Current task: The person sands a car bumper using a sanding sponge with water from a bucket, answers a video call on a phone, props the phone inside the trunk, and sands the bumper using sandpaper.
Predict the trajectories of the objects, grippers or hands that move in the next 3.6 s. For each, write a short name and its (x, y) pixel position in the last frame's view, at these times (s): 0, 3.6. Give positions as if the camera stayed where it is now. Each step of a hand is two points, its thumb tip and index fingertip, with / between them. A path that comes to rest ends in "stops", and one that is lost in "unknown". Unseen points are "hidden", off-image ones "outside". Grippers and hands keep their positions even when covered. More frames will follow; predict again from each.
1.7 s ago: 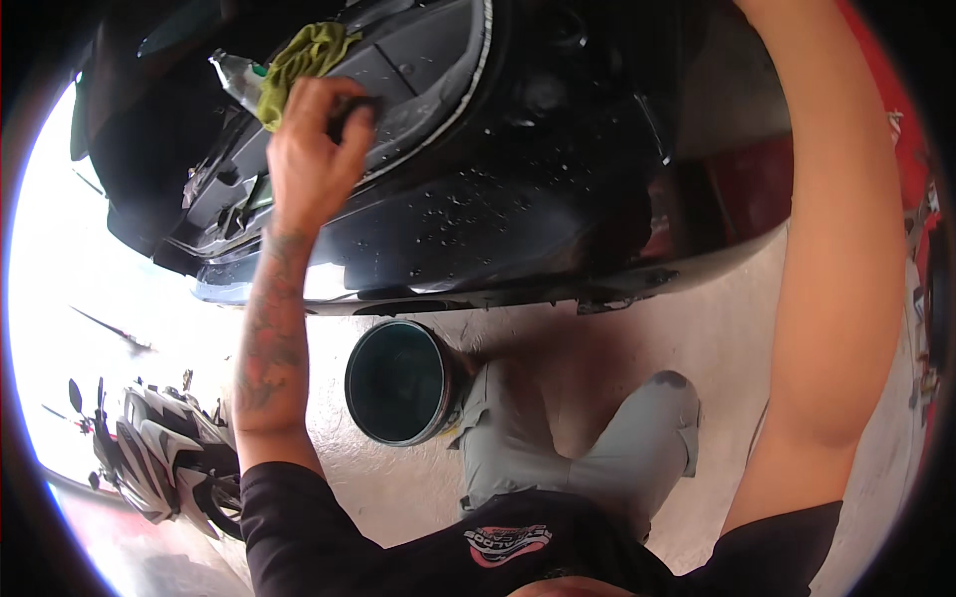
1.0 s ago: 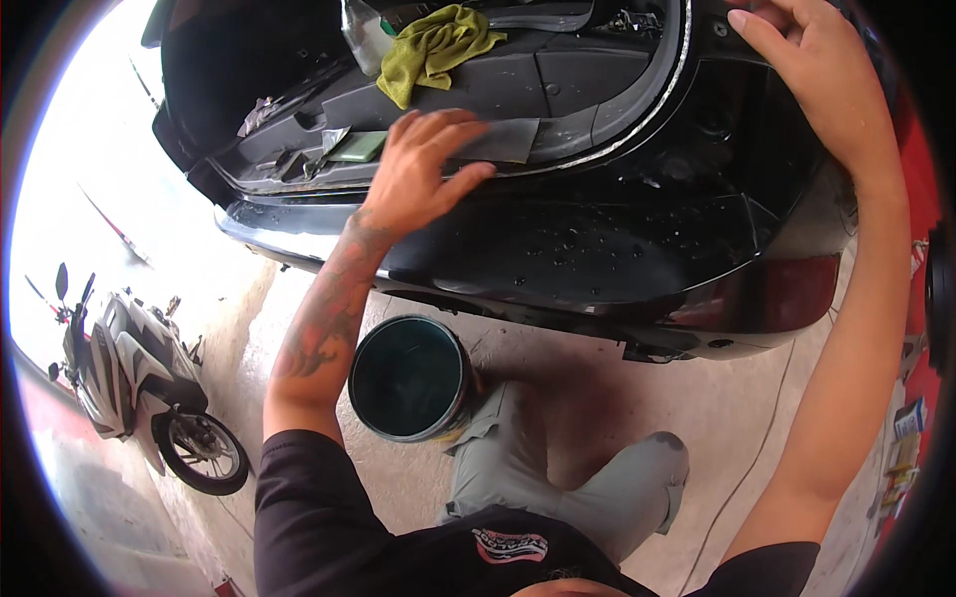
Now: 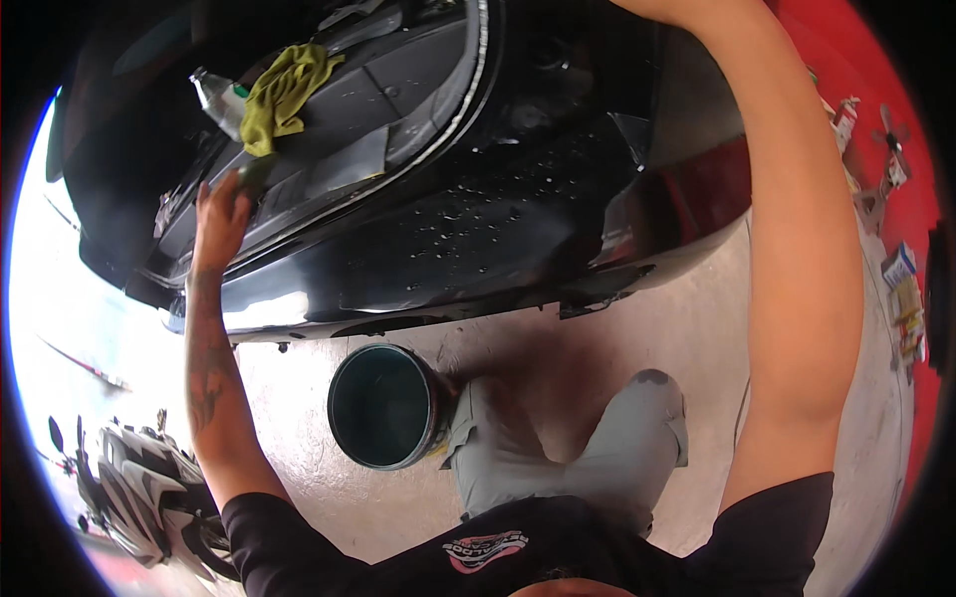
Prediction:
green sanding sponge: (251, 176) (371, 106)
left hand: (237, 192)/(236, 166) (350, 112)/(310, 83)

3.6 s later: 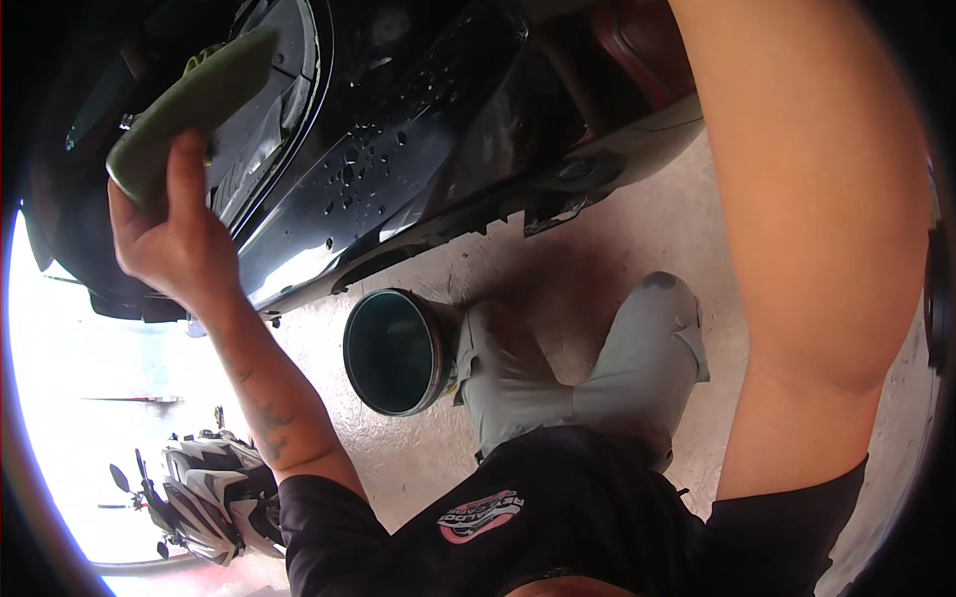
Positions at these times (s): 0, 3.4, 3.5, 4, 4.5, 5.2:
green sanding sponge: (194, 113) (340, 165) (289, 189) (250, 164) (224, 152) (224, 152)
left hand: (194, 121)/(160, 114) (318, 190)/(340, 129) (283, 210)/(282, 152) (252, 178)/(236, 158) (214, 103)/(194, 73) (424, 4)/outside

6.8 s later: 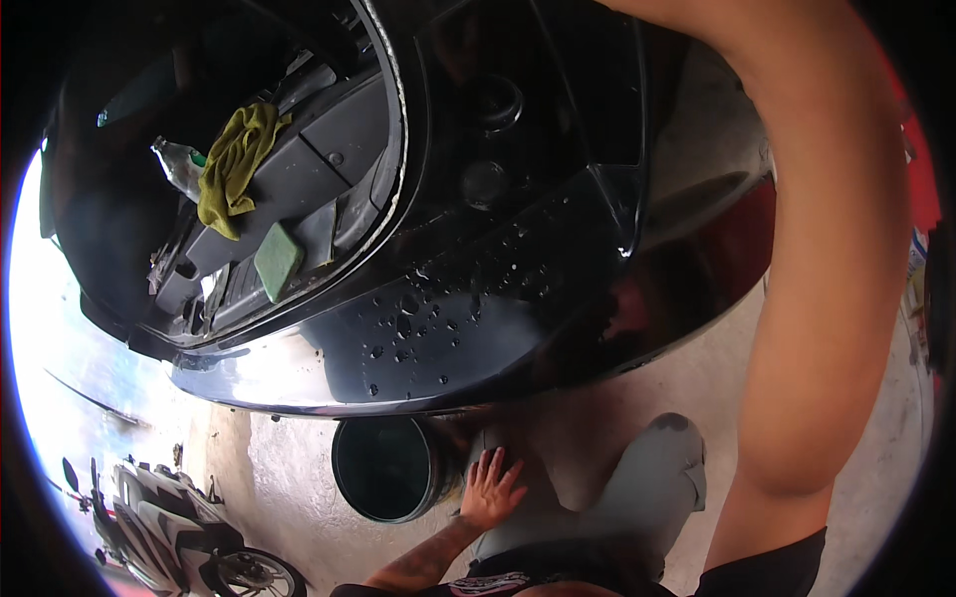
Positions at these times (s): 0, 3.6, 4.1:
left hand: (520, 483)/(517, 456) (501, 536)/(492, 495) (403, 422)/(402, 370)

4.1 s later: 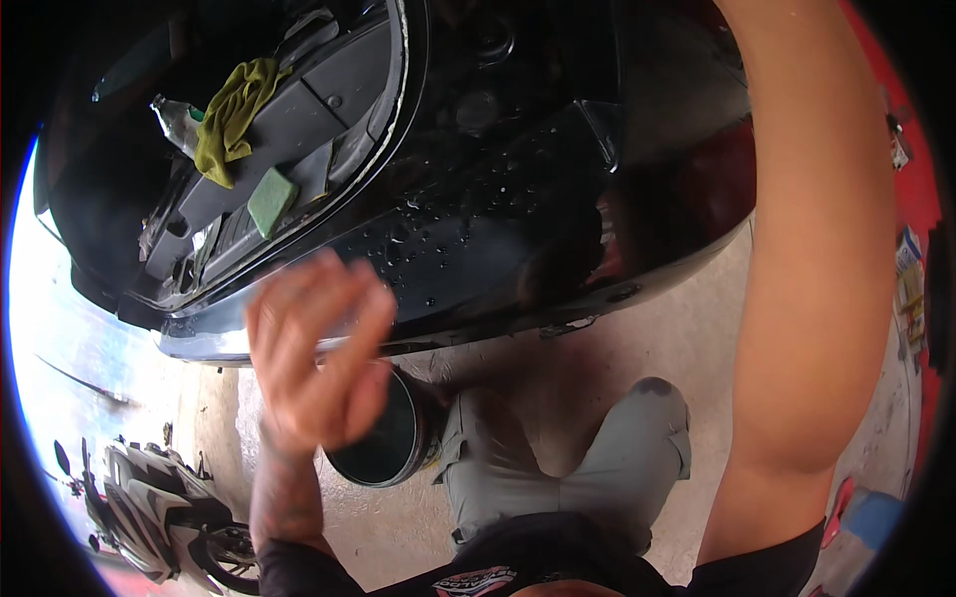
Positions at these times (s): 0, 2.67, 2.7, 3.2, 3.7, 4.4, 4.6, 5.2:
left hand: (389, 350)/(390, 288) (487, 552)/(512, 524) (485, 556)/(511, 528) (437, 561)/(472, 534) (364, 92)/(285, 17) (446, 104)/(340, 124) (428, 149)/(334, 152) (233, 298)/(221, 281)

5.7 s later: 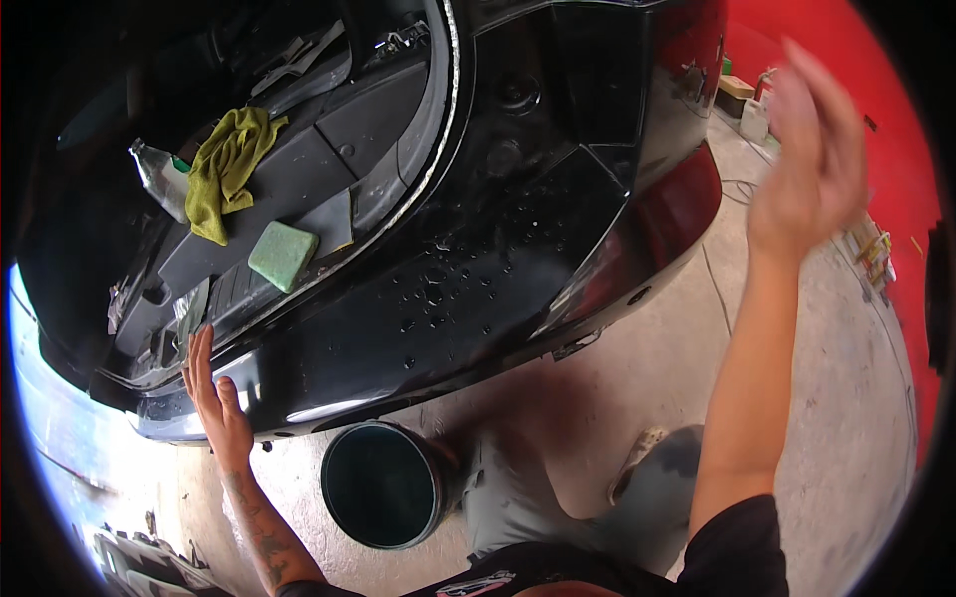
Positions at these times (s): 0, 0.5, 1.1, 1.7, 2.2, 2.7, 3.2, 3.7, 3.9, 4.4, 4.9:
left hand: (226, 374)/(209, 325) (217, 383)/(201, 333) (215, 376)/(196, 338) (204, 374)/(192, 342) (205, 370)/(196, 341) (216, 364)/(202, 335) (233, 355)/(215, 329) stops
right hand: (789, 90)/(788, 54) (733, 235)/(738, 217) (730, 229)/(726, 207) (732, 225)/(726, 207) (731, 224)/(725, 206) (733, 222)/(733, 204) (537, 261)/(527, 218) (495, 229)/(489, 184) (488, 235)/(480, 191) (503, 243)/(486, 165) (502, 262)/(485, 198)

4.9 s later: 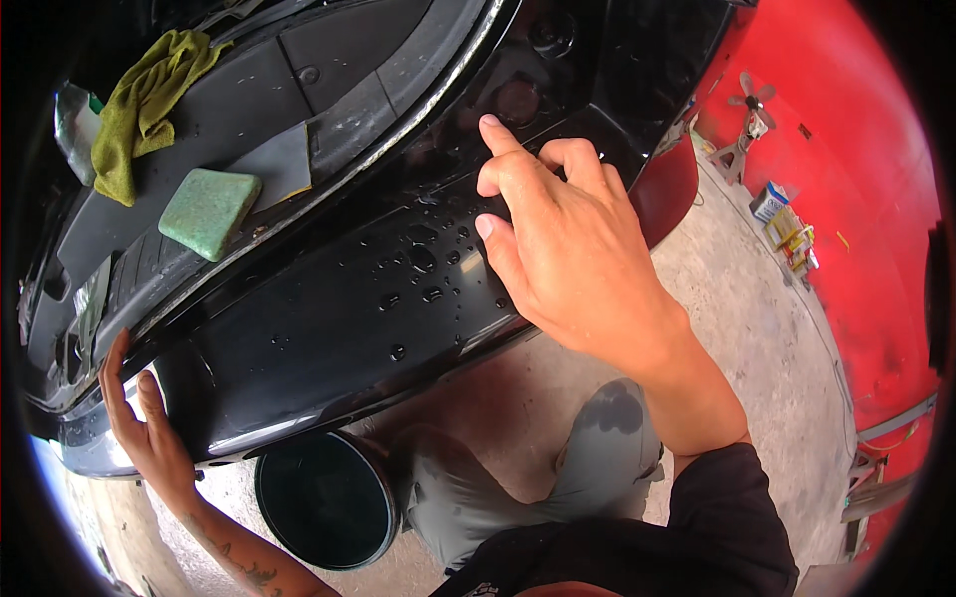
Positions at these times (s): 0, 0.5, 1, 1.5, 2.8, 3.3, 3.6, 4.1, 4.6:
grey-green sandpaper sheet: (93, 301) (93, 301) (93, 301) (93, 301) (93, 301) (93, 301) (93, 301) (108, 278) (75, 281)
right hand: (499, 221)/(493, 142) (503, 211)/(497, 125) (527, 177)/(535, 117) (528, 180)/(544, 108) (420, 199)/(389, 135) (242, 237)/(206, 205) (262, 219)/(216, 192) (304, 313)/(211, 273) (338, 288)/(246, 245)

